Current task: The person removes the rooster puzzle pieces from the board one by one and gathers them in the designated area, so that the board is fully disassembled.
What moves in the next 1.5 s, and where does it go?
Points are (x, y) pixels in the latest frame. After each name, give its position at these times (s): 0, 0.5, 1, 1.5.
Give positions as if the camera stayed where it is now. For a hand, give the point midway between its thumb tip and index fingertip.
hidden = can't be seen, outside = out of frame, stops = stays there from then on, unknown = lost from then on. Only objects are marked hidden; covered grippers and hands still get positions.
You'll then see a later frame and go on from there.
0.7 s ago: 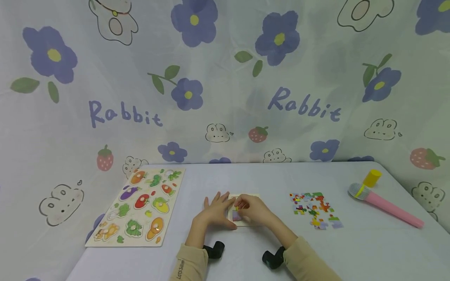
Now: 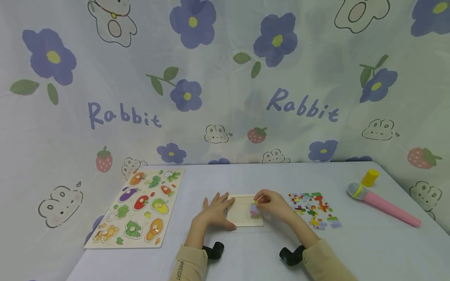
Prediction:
purple jigsaw puzzle piece: (255, 211) (274, 209) (294, 213) (303, 222)
right hand: (253, 205) (272, 204) (292, 208) (301, 220)

